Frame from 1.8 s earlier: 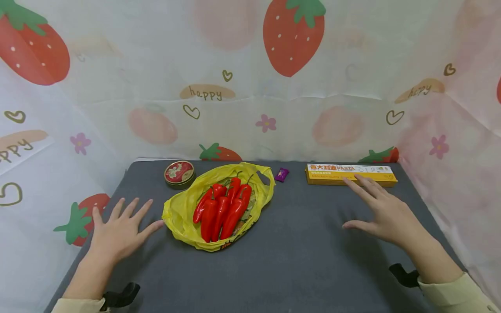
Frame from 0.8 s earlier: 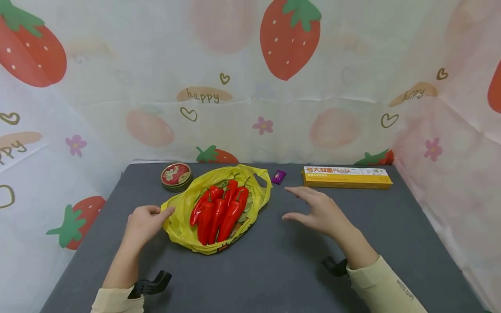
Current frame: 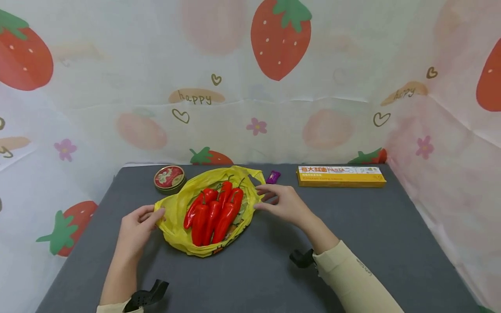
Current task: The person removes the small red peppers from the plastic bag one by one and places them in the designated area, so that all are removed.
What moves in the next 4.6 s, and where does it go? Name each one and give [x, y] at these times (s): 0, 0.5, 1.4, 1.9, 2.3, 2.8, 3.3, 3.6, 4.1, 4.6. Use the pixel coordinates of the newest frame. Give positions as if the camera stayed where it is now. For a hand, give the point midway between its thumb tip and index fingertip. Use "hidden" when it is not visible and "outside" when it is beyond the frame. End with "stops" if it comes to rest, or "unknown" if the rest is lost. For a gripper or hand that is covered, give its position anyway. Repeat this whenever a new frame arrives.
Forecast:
small red pepper: [228, 216] [228, 216] [226, 216] [226, 214] [242, 205] [267, 201] [296, 207] [316, 212] [337, 216] [363, 222]
right hand: [252, 196] [242, 199] [226, 203] [228, 196] [242, 182] [267, 179] [294, 185] [309, 189] [329, 193] [354, 198]

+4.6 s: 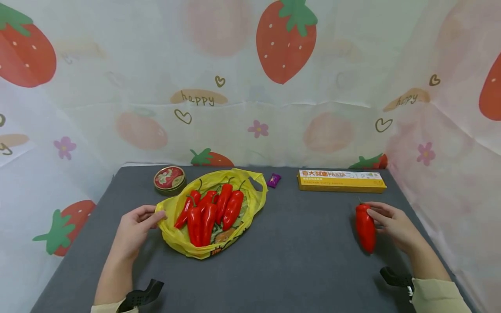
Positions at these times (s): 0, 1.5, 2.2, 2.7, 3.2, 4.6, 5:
small red pepper: [366, 228] [379, 236] stops
right hand: [354, 203] [367, 205] [348, 191] [324, 185] [298, 184] [238, 197] [235, 197]

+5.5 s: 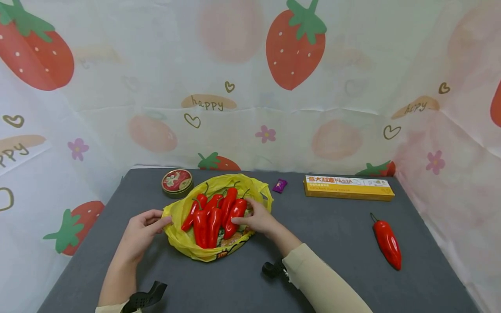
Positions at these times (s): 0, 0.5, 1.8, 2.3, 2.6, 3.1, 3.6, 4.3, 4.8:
small red pepper: [235, 217] [234, 224] [258, 224] [286, 224] [303, 228] [330, 228] [354, 229] [361, 241] [367, 244]
right hand: [236, 204] [236, 210] [252, 202] [279, 203] [296, 207] [322, 206] [342, 207] [348, 220] [354, 223]

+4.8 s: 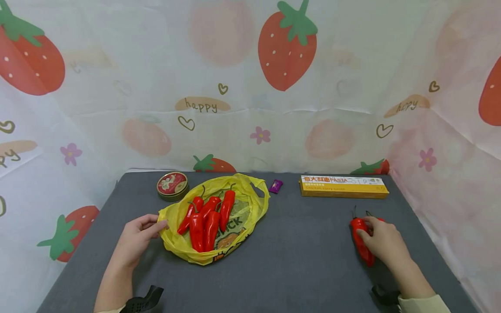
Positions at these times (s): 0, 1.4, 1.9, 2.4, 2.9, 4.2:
right hand: [350, 222] [284, 192] [247, 181] [225, 178] [227, 192] [223, 180]

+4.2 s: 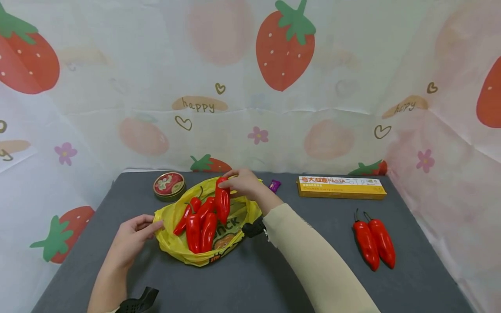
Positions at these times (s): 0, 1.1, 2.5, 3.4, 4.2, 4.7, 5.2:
small red pepper: [222, 201] [269, 207] [340, 231] [353, 243] stops
right hand: [220, 180] [263, 185] [329, 207] [340, 218] [315, 203] [274, 200] [238, 201]

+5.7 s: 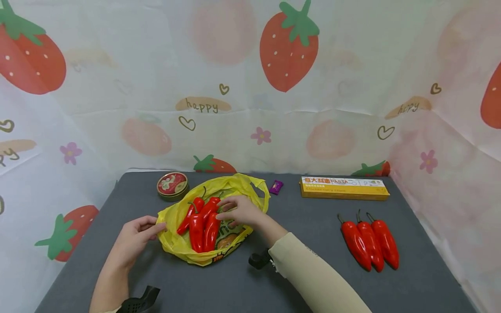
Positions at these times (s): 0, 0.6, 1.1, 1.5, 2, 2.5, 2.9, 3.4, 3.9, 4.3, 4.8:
small red pepper: [211, 231] [211, 232] [215, 230] [221, 221] [239, 215] [255, 219] [272, 222] [296, 225] [319, 232] [330, 235] [336, 241]
right hand: [216, 208] [210, 215] [214, 210] [217, 198] [231, 192] [246, 194] [262, 197] [285, 200] [310, 206] [324, 210] [320, 217]

